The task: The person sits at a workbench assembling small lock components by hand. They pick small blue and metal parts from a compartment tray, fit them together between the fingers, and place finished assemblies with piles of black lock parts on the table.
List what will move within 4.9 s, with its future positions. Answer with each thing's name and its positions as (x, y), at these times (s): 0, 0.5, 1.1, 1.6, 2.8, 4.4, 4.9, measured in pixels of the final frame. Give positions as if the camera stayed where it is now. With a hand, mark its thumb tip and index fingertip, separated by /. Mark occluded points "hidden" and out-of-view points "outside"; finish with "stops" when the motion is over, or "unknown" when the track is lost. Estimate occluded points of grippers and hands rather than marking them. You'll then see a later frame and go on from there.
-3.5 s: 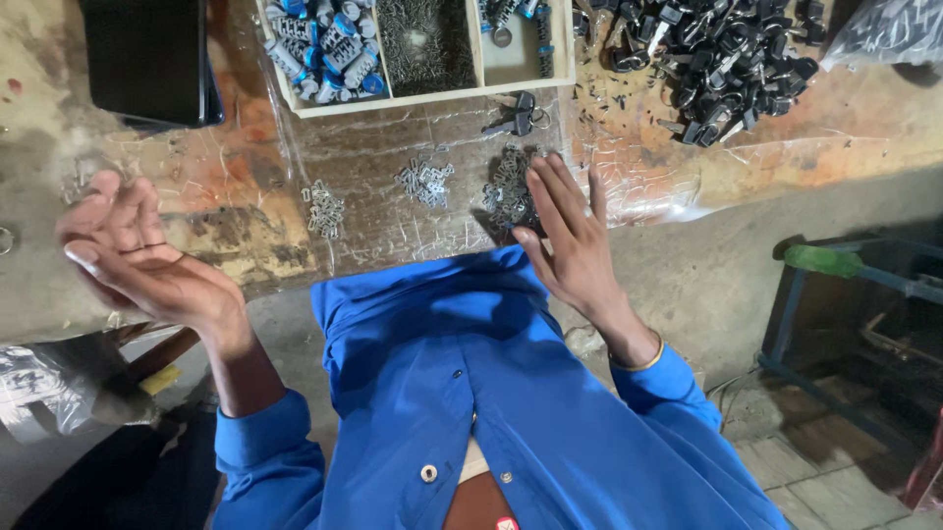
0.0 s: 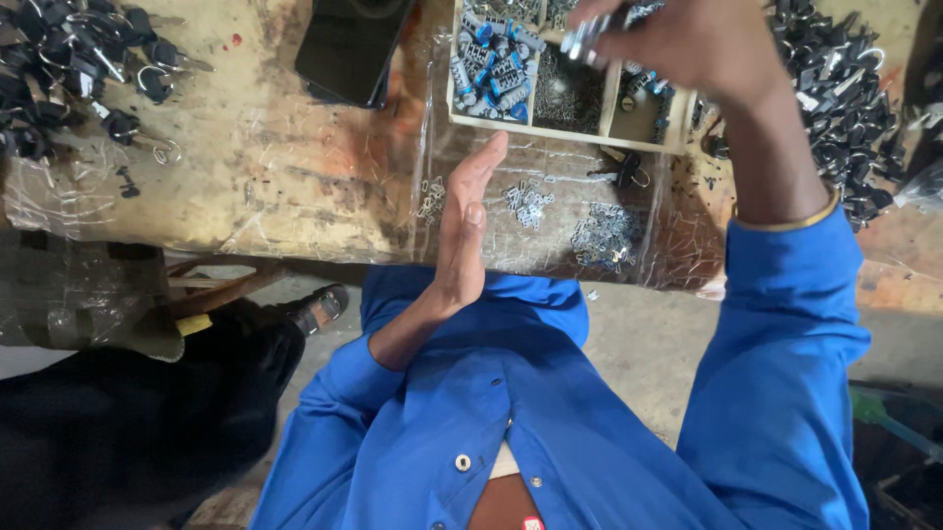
bunch of small silver lock wafers: (589, 35) (524, 214) (522, 221) (527, 218) (523, 219) (518, 226) (518, 226)
left hand: (472, 210)/(493, 150) (491, 228)/(516, 167) (480, 224)/(520, 169) (379, 235)/(410, 191) (290, 202)/(332, 171) unknown
right hand: (585, 74)/(567, 47) (521, 253)/(510, 236) (542, 231)/(528, 219) (508, 273)/(505, 220) (497, 298)/(514, 209) unknown

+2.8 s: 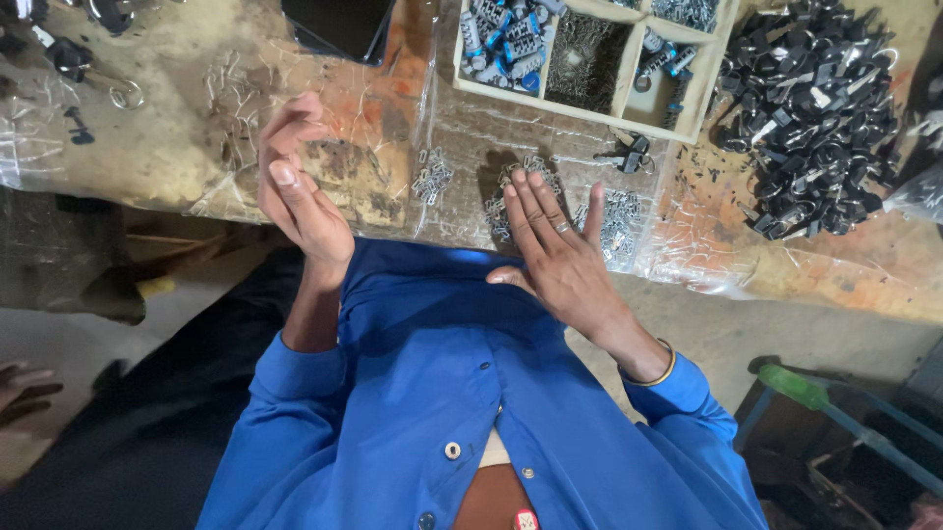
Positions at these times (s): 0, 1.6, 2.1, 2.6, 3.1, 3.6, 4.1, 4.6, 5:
bunch of small silver lock wafers: hidden hidden hidden outside outside outside outside (447, 200) (444, 202)

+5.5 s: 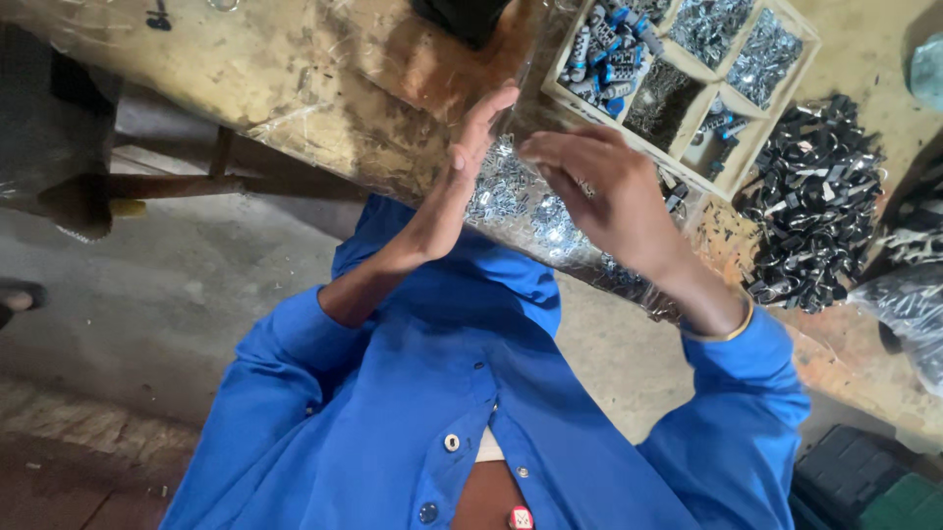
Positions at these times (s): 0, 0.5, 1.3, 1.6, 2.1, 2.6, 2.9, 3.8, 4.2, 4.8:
bunch of small silver lock wafers: (557, 224) (568, 205) (572, 207) (572, 207) (572, 207) (572, 207) (572, 207) (583, 197) stops
left hand: (452, 155)/(506, 91) (451, 159)/(503, 102) (453, 164)/(507, 102) (449, 160)/(516, 103) (432, 147)/(511, 96) (425, 148)/(509, 99) (424, 151)/(509, 101) (468, 191)/(522, 104) (478, 200)/(537, 112) (470, 188)/(536, 102)
right hand: (544, 180)/(529, 160) (515, 271)/(535, 222) (487, 256)/(511, 201) (465, 262)/(492, 194) (458, 260)/(481, 188) (496, 265)/(511, 235) (497, 257)/(516, 219) (503, 206)/(540, 164) (526, 203)/(544, 165) (521, 235)/(550, 186)

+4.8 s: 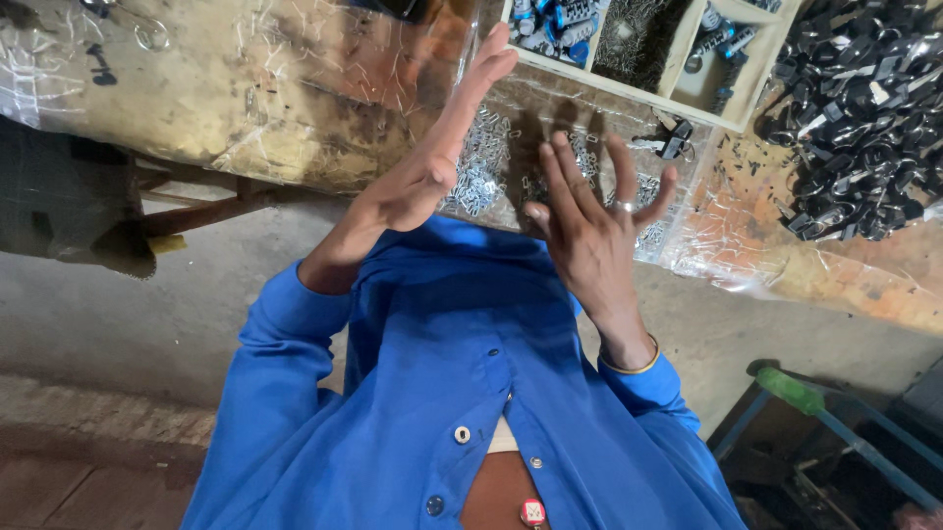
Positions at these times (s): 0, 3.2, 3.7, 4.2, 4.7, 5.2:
lock cylinder plug with blue end: hidden (714, 63) (587, 247) (614, 51) (619, 47) (612, 41)
bunch of small silver lock wafers: (569, 165) (561, 188) stops
right hand: (521, 207)/(542, 148) (709, 87)/(731, 67) (580, 291)/(573, 278) (554, 350)/(553, 352) (668, 169)/(686, 173) (640, 48)/(652, 42)

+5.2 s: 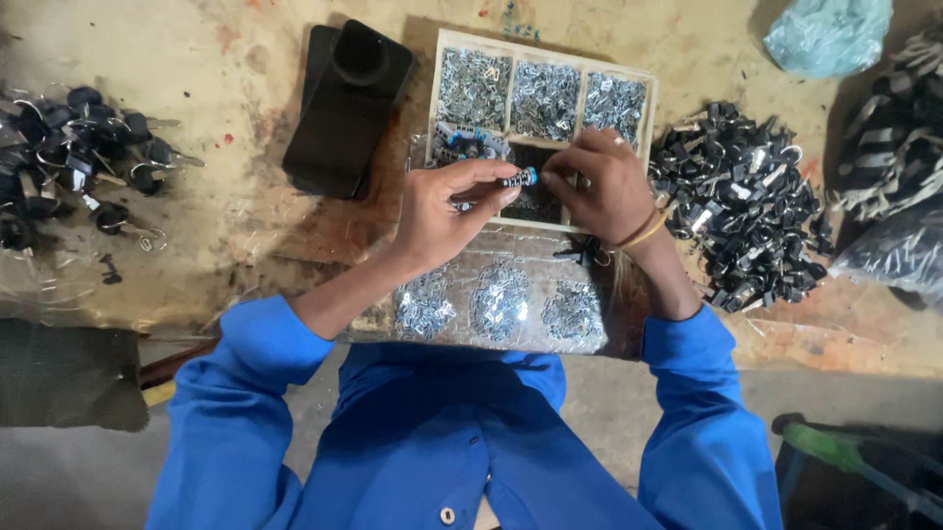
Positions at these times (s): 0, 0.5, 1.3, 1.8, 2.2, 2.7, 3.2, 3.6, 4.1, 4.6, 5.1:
lock cylinder plug with blue end: (519, 178) (519, 184) (519, 186) (520, 186) (520, 182) (521, 179) (517, 188) (523, 180) (514, 195) (514, 199) (524, 182)
left hand: (509, 195)/(512, 170) (509, 200)/(509, 176) (516, 202)/(514, 179) (518, 203)/(516, 181) (516, 202)/(514, 179) (513, 196)/(512, 178) (513, 201)/(513, 179) (510, 198)/(513, 177) (510, 206)/(508, 189) (516, 211)/(510, 195) (510, 197)/(513, 176)
right hand: (547, 175)/(555, 170) (542, 185)/(544, 172) (538, 192)/(540, 177) (541, 193)/(542, 178) (535, 189)/(535, 175) (542, 182)/(538, 174) (533, 189)/(534, 179) (542, 191)/(547, 182) (530, 187)/(529, 188) (521, 190)/(521, 189) (535, 195)/(537, 180)

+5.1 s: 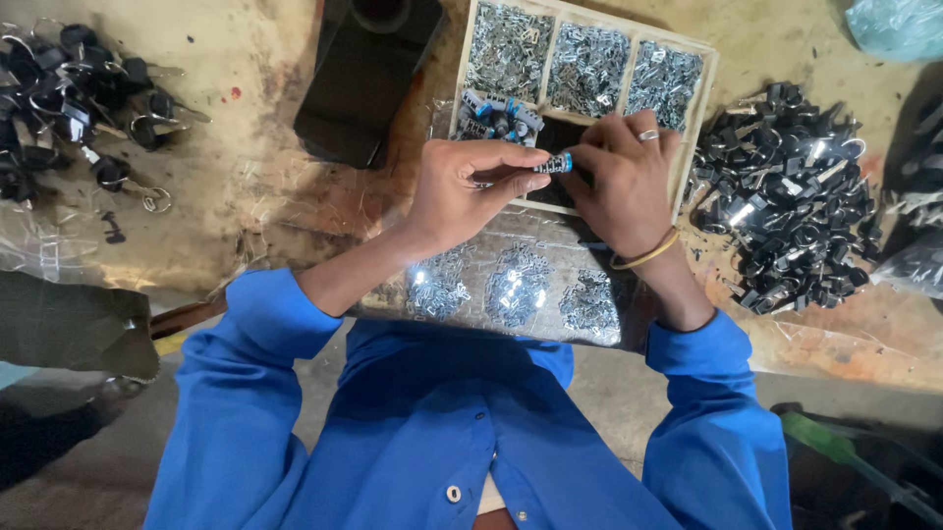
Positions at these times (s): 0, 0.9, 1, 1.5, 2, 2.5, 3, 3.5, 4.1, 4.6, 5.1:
right hand: (562, 175)/(566, 159) (575, 154)/(582, 141) (571, 160)/(576, 146) (557, 168)/(565, 155) (561, 180)/(563, 162) (567, 178)/(573, 164) (569, 164)/(568, 154) (576, 158)/(573, 147) (579, 172)/(577, 157) (592, 152)/(592, 131) (617, 254)/(619, 240)

